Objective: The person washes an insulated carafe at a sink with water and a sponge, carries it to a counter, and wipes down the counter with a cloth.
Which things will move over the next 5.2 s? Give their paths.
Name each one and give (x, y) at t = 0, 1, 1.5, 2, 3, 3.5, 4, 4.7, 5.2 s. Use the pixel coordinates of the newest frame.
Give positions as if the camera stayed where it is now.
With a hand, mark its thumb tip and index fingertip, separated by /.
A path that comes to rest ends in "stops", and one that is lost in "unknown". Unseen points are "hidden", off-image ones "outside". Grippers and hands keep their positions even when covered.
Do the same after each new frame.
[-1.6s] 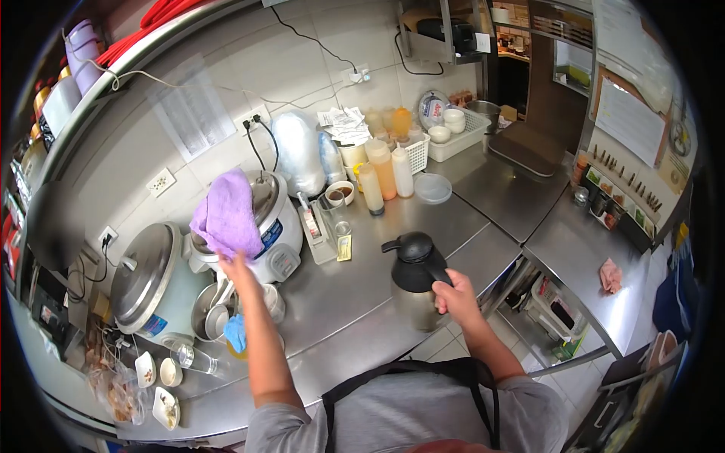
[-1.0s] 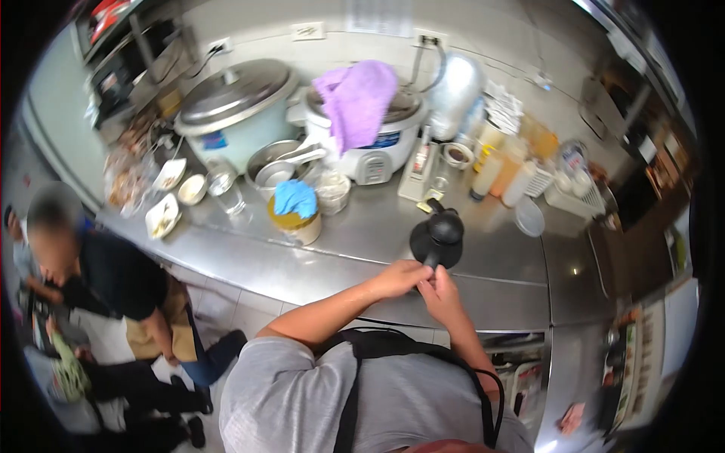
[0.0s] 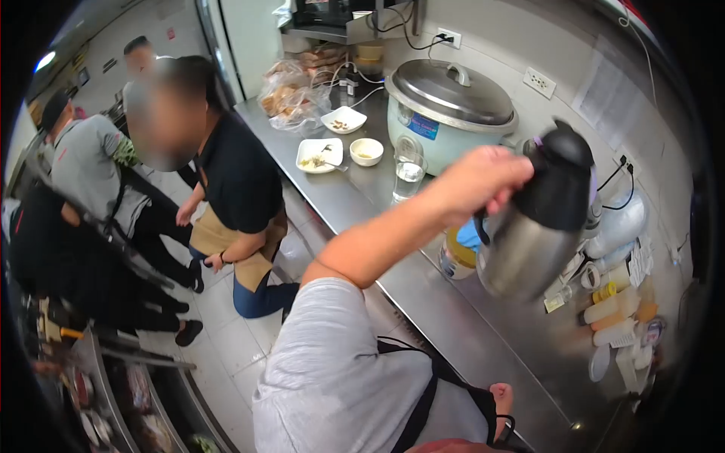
steel insulated carafe with black top: (537, 217) (342, 74) (369, 81) (377, 89) hidden hidden hidden (384, 109) (384, 109)
purple cloth: (565, 183) (565, 183) (565, 183) (565, 183) (565, 183) (565, 183) (564, 176) (551, 273) (517, 372)
left hand: (531, 162)/(516, 183) (333, 70)/(334, 75) (363, 76)/(365, 82) (379, 83)/(375, 90) (500, 287)/(506, 251) outside (594, 240)/(591, 201) (542, 318)/(543, 299) (527, 412)/(539, 381)
right hand: (493, 387)/(497, 387) (481, 372)/(483, 375) (479, 374)/(482, 378) (481, 367)/(484, 373) (425, 433)/(449, 438) outside outside (567, 412)/(569, 408) (539, 378)/(549, 359)

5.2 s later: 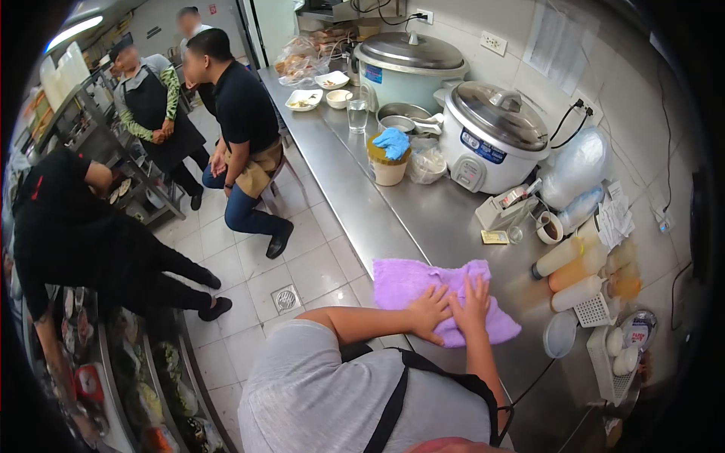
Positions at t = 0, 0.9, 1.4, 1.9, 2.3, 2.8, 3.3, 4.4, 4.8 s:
purple cloth: (442, 299) (456, 322) (455, 325) (452, 324) (454, 322) (453, 321) (455, 320) (454, 328) (454, 327)
left hand: (440, 342)/(457, 305) (447, 359)/(469, 333) (423, 345)/(448, 327) (404, 328)/(421, 317) (431, 309)/(429, 299) (431, 299)/(428, 284) (434, 297)/(431, 271) (432, 295)/(429, 272) unknown
right hand: (454, 298)/(467, 277) (467, 331)/(484, 317) (484, 323)/(507, 322) (484, 322)/(507, 321) (477, 323)/(501, 311) (469, 328)/(494, 310) (471, 356)/(497, 341) (470, 361)/(493, 345) unknown

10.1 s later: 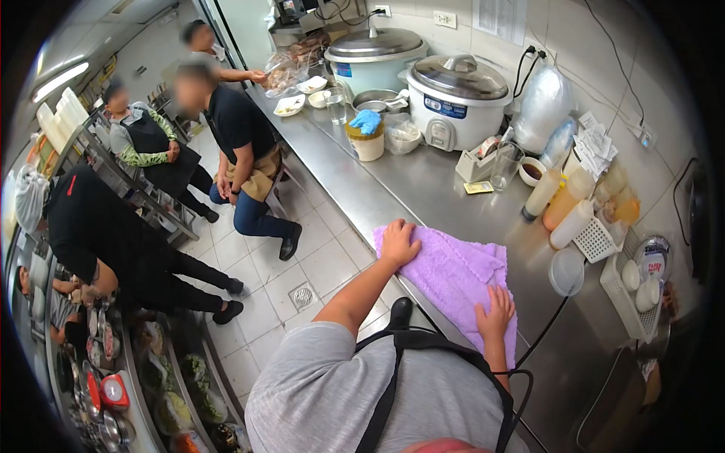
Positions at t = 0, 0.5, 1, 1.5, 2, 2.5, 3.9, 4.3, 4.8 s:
purple cloth: (452, 276) (452, 277) (452, 276) (451, 276) (460, 284) (462, 287) (478, 304) stops
left hand: (418, 242)/(412, 226) (418, 242)/(413, 227) (416, 241)/(411, 226) (416, 242)/(411, 226) (441, 267)/(440, 251) (454, 278)/(456, 258) stops
right hand: (479, 306)/(492, 288) (480, 304)/(492, 286) (478, 305)/(489, 285) (478, 305)/(490, 285) (467, 299)/(480, 277) (469, 300)/(479, 277) (549, 337)/(553, 330) (561, 445)/outside outside

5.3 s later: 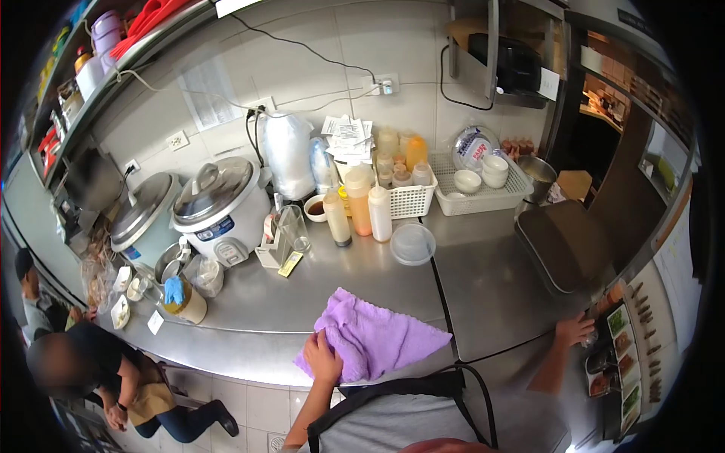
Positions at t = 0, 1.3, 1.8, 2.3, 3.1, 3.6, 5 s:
purple cloth: (368, 339) (355, 340) (352, 343) (361, 340) (373, 340) (364, 343) hidden
right hand: (568, 321)/(585, 314) (367, 355)/(363, 357) (385, 331)/(380, 327) (563, 290)/(574, 291) (579, 313)/(598, 316) (345, 364)/(335, 346) unknown

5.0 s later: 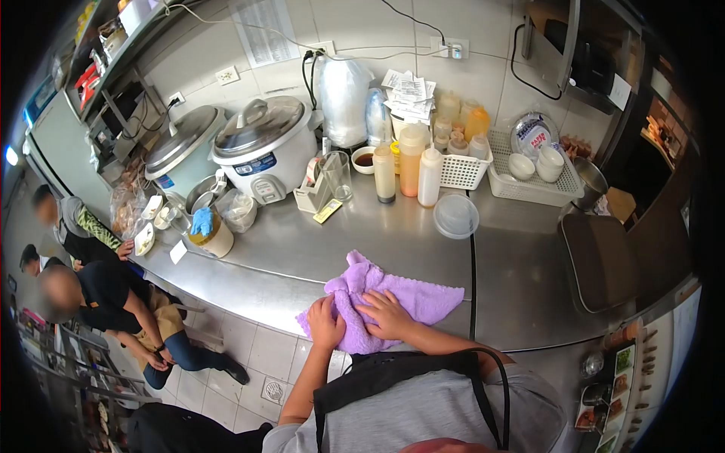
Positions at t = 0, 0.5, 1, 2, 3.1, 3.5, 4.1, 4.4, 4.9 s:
purple cloth: hidden (378, 303) (380, 303) (374, 306) (372, 307) (364, 312) (378, 307) (386, 306) (384, 305)

